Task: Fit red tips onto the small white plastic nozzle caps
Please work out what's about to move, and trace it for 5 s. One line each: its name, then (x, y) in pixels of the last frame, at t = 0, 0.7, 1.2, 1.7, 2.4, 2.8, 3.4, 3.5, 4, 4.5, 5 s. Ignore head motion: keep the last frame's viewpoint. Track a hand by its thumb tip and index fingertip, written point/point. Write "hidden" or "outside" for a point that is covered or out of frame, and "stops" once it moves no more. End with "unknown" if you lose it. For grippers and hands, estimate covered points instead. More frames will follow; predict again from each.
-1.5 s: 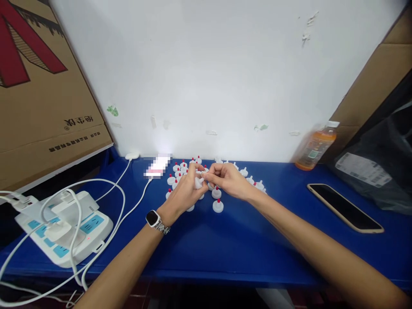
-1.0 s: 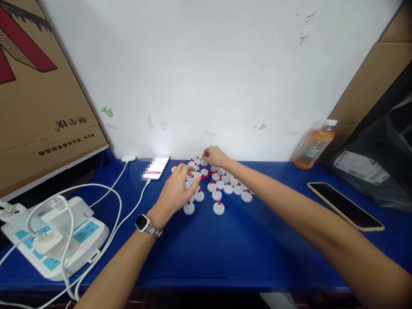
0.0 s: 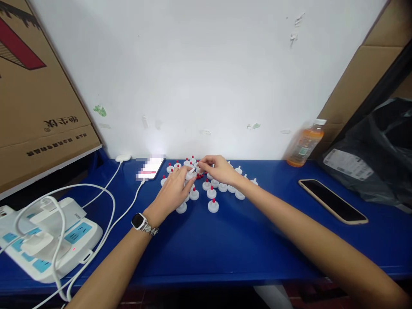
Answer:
white plastic nozzle cap: (191, 174) (190, 176) (195, 179) (198, 181) (207, 161) (204, 164) stops
white plastic nozzle cap: hidden hidden hidden hidden hidden hidden (214, 161) (214, 159) (201, 165) (197, 169) (197, 170)
small red tip: hidden (198, 171) (200, 173) (202, 175) (206, 158) hidden hidden hidden hidden hidden hidden
left hand: (195, 179)/(194, 172) (194, 180)/(193, 174) (199, 184)/(199, 178) (202, 186)/(203, 179) (200, 172)/(201, 167) (202, 165)/(204, 165) (199, 169)/(200, 167) (199, 169)/(200, 167) (202, 171)/(201, 161) (200, 173)/(199, 172) (200, 174)/(200, 173)
right hand: (199, 168)/(198, 171) (200, 169)/(202, 172) (201, 174)/(200, 175) (200, 175)/(206, 178) (208, 158)/(206, 159) (211, 156)/(211, 156) (215, 156)/(213, 156) (215, 154)/(214, 153) (206, 157)/(205, 158) (216, 173)/(214, 175) (208, 170)/(210, 171)

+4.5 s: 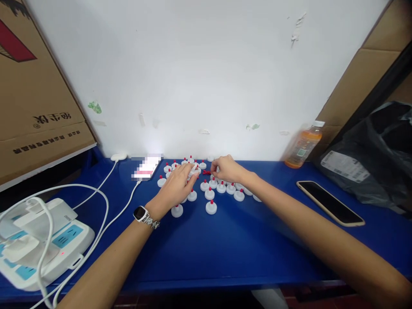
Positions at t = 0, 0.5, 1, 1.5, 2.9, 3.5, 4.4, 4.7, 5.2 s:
white plastic nozzle cap: (195, 170) (194, 171) (198, 175) (208, 157) hidden hidden hidden hidden hidden
white plastic nozzle cap: hidden hidden hidden hidden (197, 171) (196, 171) (199, 170) (200, 161) (202, 163)
left hand: (198, 174)/(197, 173) (198, 175)/(197, 174) (202, 181)/(198, 185) (204, 179)/(200, 159) (201, 176)/(199, 170) (198, 177)/(199, 170) (202, 177)/(202, 162) (201, 174)/(195, 152) (194, 175)/(196, 171)
right hand: (214, 173)/(212, 176) (206, 171)/(208, 172) (197, 171)/(205, 172) (212, 155)/(213, 156) (200, 160)/(201, 166) (209, 169)/(209, 170) (203, 168)/(209, 170) (204, 157)/(208, 159) (202, 157)/(202, 158)

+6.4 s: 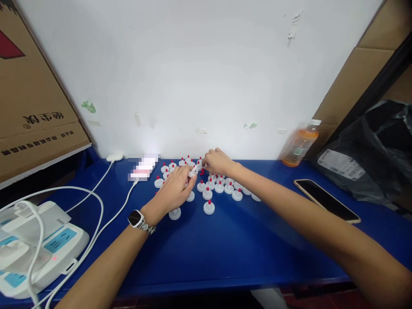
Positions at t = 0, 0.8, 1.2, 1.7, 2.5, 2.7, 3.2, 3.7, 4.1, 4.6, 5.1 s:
white plastic nozzle cap: (193, 172) (194, 173) (197, 176) (198, 179) (199, 158) (197, 156) (195, 158) hidden hidden hidden hidden
white plastic nozzle cap: hidden hidden hidden hidden hidden hidden (207, 166) (207, 166) (211, 166) (196, 172) (205, 180)
small red tip: hidden (198, 164) (201, 170) (202, 174) (204, 154) hidden hidden hidden hidden hidden hidden
left hand: (195, 177)/(196, 175) (196, 177)/(195, 179) (201, 181)/(196, 187) (203, 184)/(198, 189) (197, 182)/(195, 170) (196, 184)/(194, 182) (196, 183)/(195, 183) (198, 180)/(199, 182) (201, 181)/(202, 179) (200, 178)/(200, 174) (209, 184)/(209, 178)
right hand: (206, 168)/(204, 168) (199, 161)/(200, 160) (201, 166)/(207, 170) (202, 169)/(209, 174) (203, 154)/(207, 156) (199, 151)/(200, 153) (196, 155)/(194, 156) (206, 160)/(207, 160) (215, 170)/(213, 170) (204, 163)/(204, 168) (218, 173)/(219, 176)

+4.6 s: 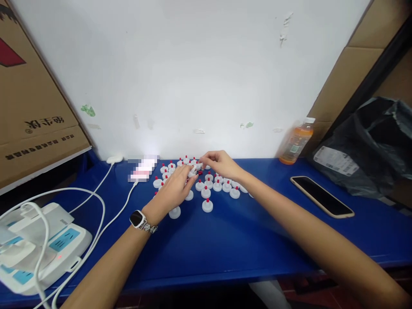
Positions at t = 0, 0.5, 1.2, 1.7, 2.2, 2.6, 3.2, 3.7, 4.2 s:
white plastic nozzle cap: (194, 171) (203, 178) (199, 177) (196, 175) (196, 177) hidden hidden hidden hidden
white plastic nozzle cap: hidden hidden hidden hidden hidden (215, 162) (210, 158) (191, 170) (192, 171)
left hand: (198, 176)/(197, 172) (206, 182)/(206, 177) (203, 182)/(204, 172) (202, 181)/(200, 159) (187, 174)/(189, 167) (201, 172)/(202, 169) (201, 172)/(201, 168) (193, 174)/(193, 168) (194, 176)/(194, 170)
right hand: (201, 162)/(202, 167) (216, 172)/(217, 174) (203, 170)/(206, 173) (196, 168)/(202, 172) (198, 175)/(199, 176) (213, 157)/(212, 157) (212, 155)/(212, 158) (202, 168)/(202, 169) (202, 167)/(204, 169)

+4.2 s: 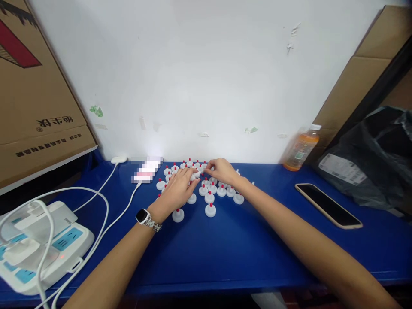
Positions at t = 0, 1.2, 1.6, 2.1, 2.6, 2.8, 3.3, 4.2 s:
white plastic nozzle cap: (196, 174) (201, 178) (205, 178) (206, 179) (207, 178) (206, 177) (202, 172) (213, 167)
left hand: (198, 179)/(198, 173) (206, 181)/(206, 175) (209, 183)/(210, 176) (209, 184)/(209, 169) (210, 183)/(209, 160) (209, 181)/(206, 158) (197, 175)/(197, 167) (206, 176)/(207, 174)
right hand: (205, 170)/(207, 172) (205, 169)/(206, 171) (208, 169)/(213, 174) (208, 170)/(213, 176) (210, 169)/(216, 177) (206, 167)/(214, 175) (202, 169)/(201, 170) (221, 168)/(220, 169)

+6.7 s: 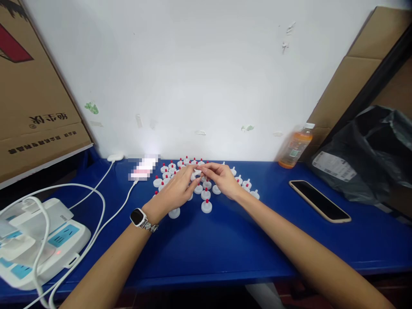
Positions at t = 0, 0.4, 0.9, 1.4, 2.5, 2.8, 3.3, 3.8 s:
left hand: (200, 178)/(203, 169) (201, 179)/(202, 167) (201, 179)/(201, 161) (189, 170)/(187, 157) (201, 176)/(203, 171) (207, 175)/(208, 173) (218, 172)/(218, 172) (216, 174)/(218, 175)
right hand: (201, 169)/(197, 170) (205, 167)/(203, 170) (200, 167)/(203, 172) (200, 172)/(200, 173) (215, 170)/(213, 171) (217, 169)/(215, 168) (227, 176)/(225, 177) (223, 167)/(224, 168)

